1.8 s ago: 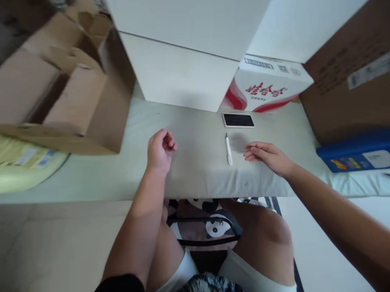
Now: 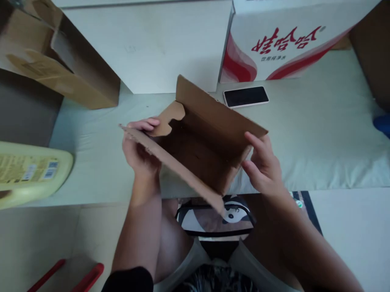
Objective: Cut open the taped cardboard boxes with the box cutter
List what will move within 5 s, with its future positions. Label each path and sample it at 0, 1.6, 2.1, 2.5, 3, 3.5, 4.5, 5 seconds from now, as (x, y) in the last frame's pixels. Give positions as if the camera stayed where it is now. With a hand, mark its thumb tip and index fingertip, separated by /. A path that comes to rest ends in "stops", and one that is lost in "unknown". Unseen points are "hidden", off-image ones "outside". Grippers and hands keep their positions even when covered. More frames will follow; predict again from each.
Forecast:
small brown cardboard box: (195, 146) (204, 148) (181, 134) (197, 111) (204, 133) (193, 144) stops
white box cutter: (227, 135) (227, 135) (227, 135) (227, 135) (227, 135) (227, 135) (267, 121) (254, 199)
left hand: (125, 126)/(149, 131) (169, 129)/(173, 120) (128, 125)/(135, 115) (151, 122)/(171, 137) (190, 153)/(188, 159) (172, 140)/(165, 117) stops

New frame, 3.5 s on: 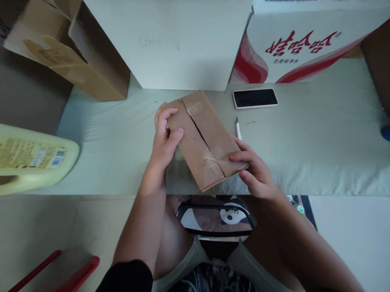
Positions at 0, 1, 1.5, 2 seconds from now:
white box cutter: (238, 131) (284, 120) (276, 194) (274, 188)
right hand: (236, 176)/(227, 162) (282, 138)/(287, 139) (284, 214)/(253, 178) (264, 187)/(251, 182)

